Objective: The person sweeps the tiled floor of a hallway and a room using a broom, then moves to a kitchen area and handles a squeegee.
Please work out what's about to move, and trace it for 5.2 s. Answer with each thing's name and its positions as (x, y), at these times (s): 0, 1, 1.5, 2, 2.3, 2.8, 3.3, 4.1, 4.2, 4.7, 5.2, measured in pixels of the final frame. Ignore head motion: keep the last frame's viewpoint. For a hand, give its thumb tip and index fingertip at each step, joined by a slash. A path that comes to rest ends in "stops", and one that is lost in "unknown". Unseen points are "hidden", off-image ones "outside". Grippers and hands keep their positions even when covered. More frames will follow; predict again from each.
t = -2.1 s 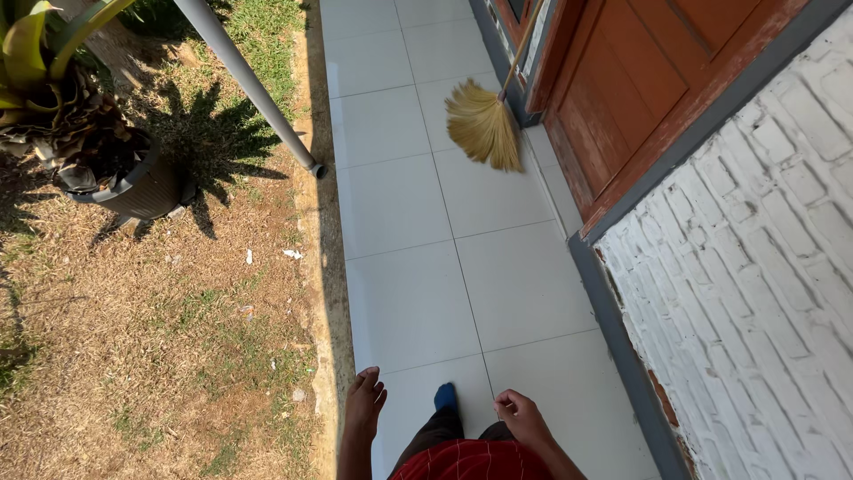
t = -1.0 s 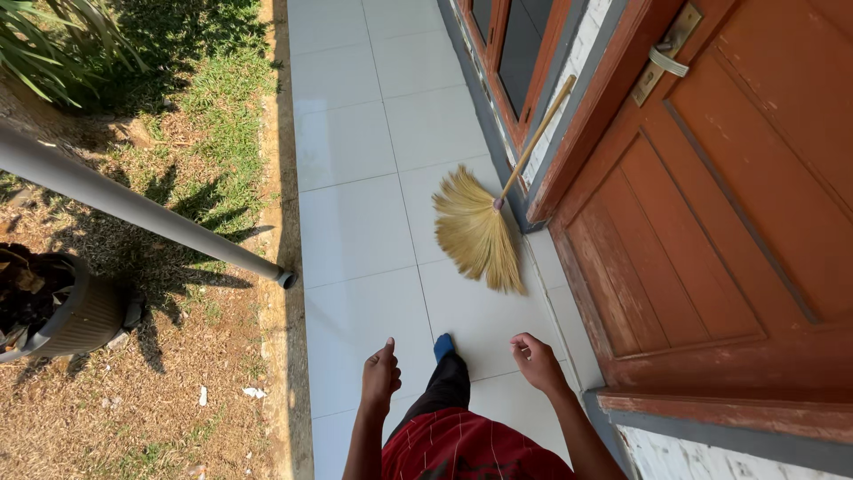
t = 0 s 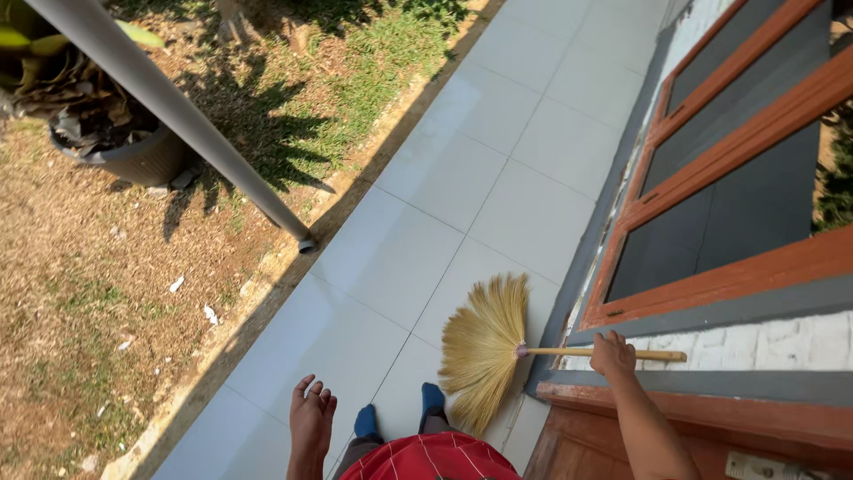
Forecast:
straw broom with wooden handle: (522, 351) (510, 355) (407, 360) (204, 472) outside outside outside outside outside outside outside
left hand: (320, 395)/(315, 379) outside outside outside outside outside outside outside outside outside outside
right hand: (601, 355)/(598, 338) (501, 335)/(500, 330) (376, 448)/(383, 444) outside outside outside outside outside outside outside outside

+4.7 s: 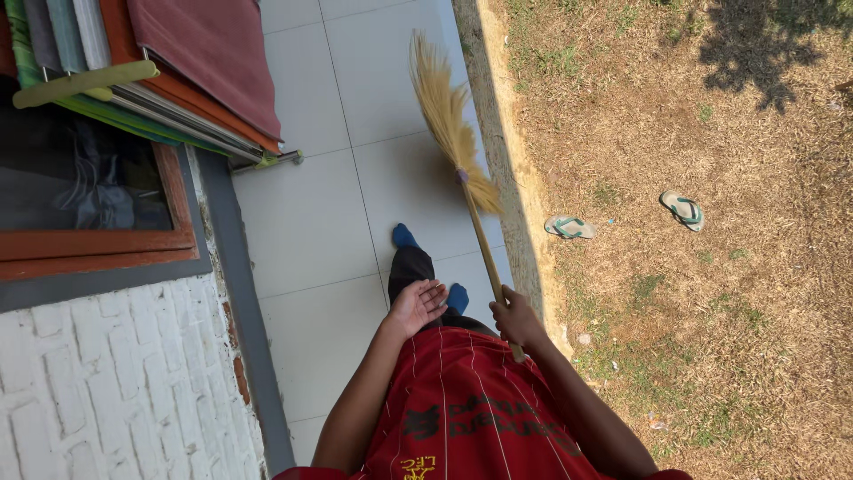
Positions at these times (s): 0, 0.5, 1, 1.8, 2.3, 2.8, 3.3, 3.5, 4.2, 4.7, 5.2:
straw broom with wooden handle: (462, 177) (322, 160) (410, 60) outside outside outside outside outside outside outside outside
left hand: (425, 281)/(437, 283) (397, 200)/(413, 212) (391, 157)/(409, 164) (403, 31)/(426, 52) outside outside outside outside outside outside outside
right hand: (492, 303)/(495, 297) (438, 213)/(427, 210) (457, 119)/(457, 121) (443, 25)/(450, 23) outside outside outside outside outside outside outside

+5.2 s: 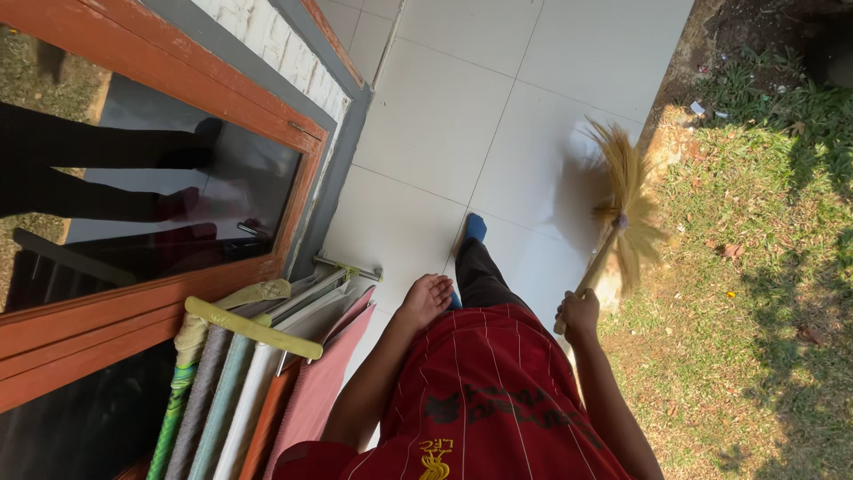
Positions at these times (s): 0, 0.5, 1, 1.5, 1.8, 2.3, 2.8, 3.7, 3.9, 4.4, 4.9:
straw broom with wooden handle: (620, 221) (485, 72) (419, 78) (580, 94) (703, 148) (625, 156) (489, 115) (538, 47) (595, 26) outside outside
left hand: (437, 276)/(446, 279) (439, 214)/(449, 215) (404, 234)/(414, 234) (417, 213)/(426, 213) (436, 194)/(444, 197) (451, 183)/(459, 187) (446, 178)/(453, 184) (413, 45)/(422, 51) (408, 41)/(416, 47) (420, 16)/(428, 23) outside
right hand: (567, 295)/(571, 292) (577, 198)/(558, 183) (461, 144)/(461, 142) (585, 182)/(586, 183) (632, 223)/(638, 224) (570, 244)/(577, 245) (510, 204)/(510, 207) (581, 98)/(572, 107) (592, 88)/(588, 93) outside outside

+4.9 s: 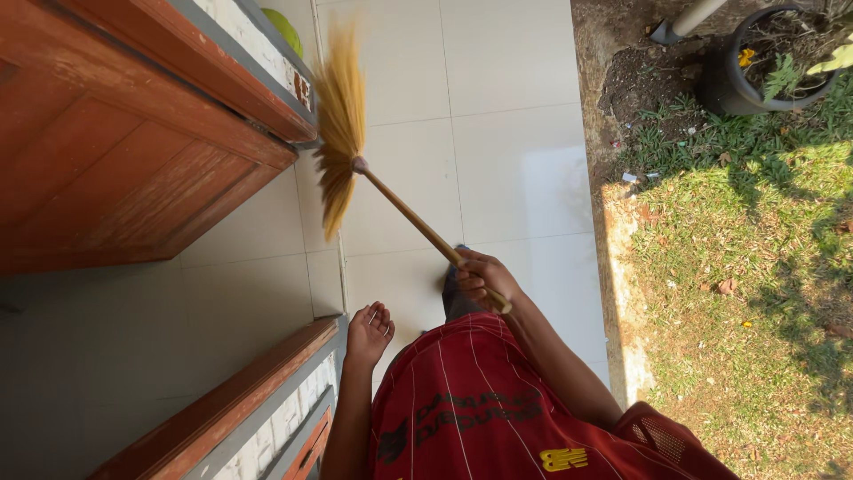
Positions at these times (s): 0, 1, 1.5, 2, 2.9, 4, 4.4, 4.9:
straw broom with wooden handle: (359, 165) (627, 117) (541, 15) outside outside (273, 108) (270, 247) (182, 305)
left hand: (368, 305)/(376, 303) (407, 177)/(414, 179) (482, 93)/(485, 109) (446, 63)/(446, 61) outside (316, 86)/(321, 101) (308, 189)/(319, 182) (209, 246)/(220, 245)
right hand: (464, 262)/(452, 252) (563, 181)/(571, 185) (502, 111)/(503, 115) (483, 38)/(467, 42) (629, 8)/(633, 19) (377, 67)/(368, 85) (316, 159)/(329, 171) (195, 231)/(215, 234)

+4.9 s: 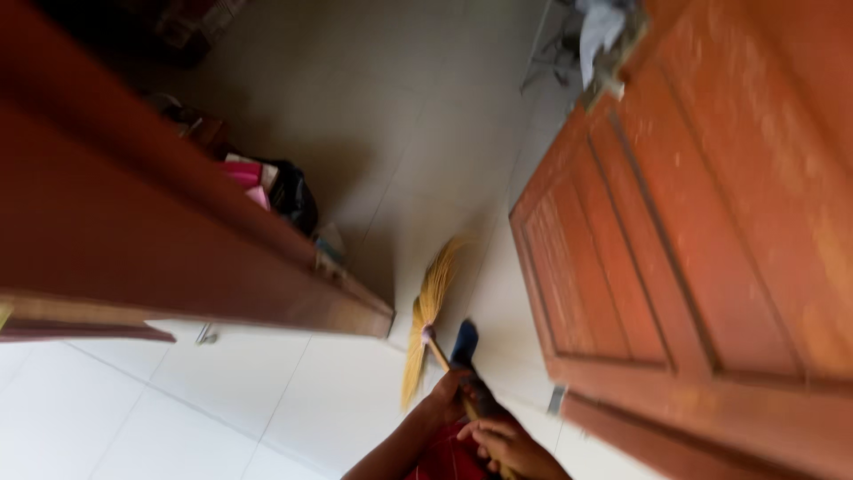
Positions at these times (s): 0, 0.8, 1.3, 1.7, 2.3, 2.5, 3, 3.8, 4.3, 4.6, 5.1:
straw broom with wooden handle: (428, 333) (375, 123) (300, 42) (262, 6) outside outside outside outside outside outside outside
left hand: (472, 364)/(469, 372) (423, 163)/(419, 172) (350, 75)/(348, 78) (308, 31)/(310, 29) (258, 2)/outside outside outside outside outside outside outside
right hand: (476, 428)/(467, 437) (439, 184)/(430, 191) (378, 74)/(366, 81) (342, 9)/(330, 16) outside outside outside outside outside outside outside

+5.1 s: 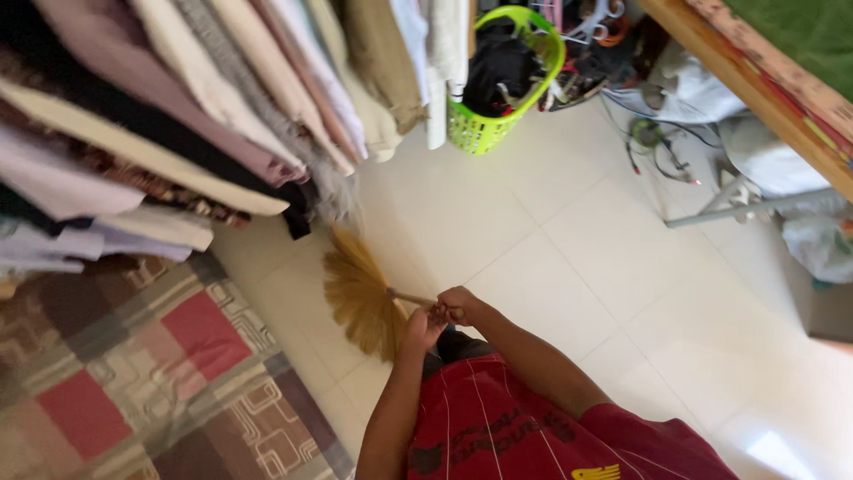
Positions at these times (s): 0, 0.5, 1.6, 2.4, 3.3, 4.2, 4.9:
straw broom with wooden handle: (391, 293) (492, 231) (577, 132) (677, 227) (837, 439) (746, 361) outside
left hand: (435, 299)/(441, 299) (510, 275)/(516, 281) (551, 203)/(558, 218) (643, 242)/(641, 257) (719, 378)/(693, 386) (711, 368)/(708, 361) (806, 385)/(806, 377)
right hand: (437, 303)/(436, 307) (516, 274)/(510, 281) (558, 219)/(561, 221) (642, 263)/(644, 264) (714, 376)/(711, 388) (731, 358)/(729, 357) (845, 375)/(846, 377)

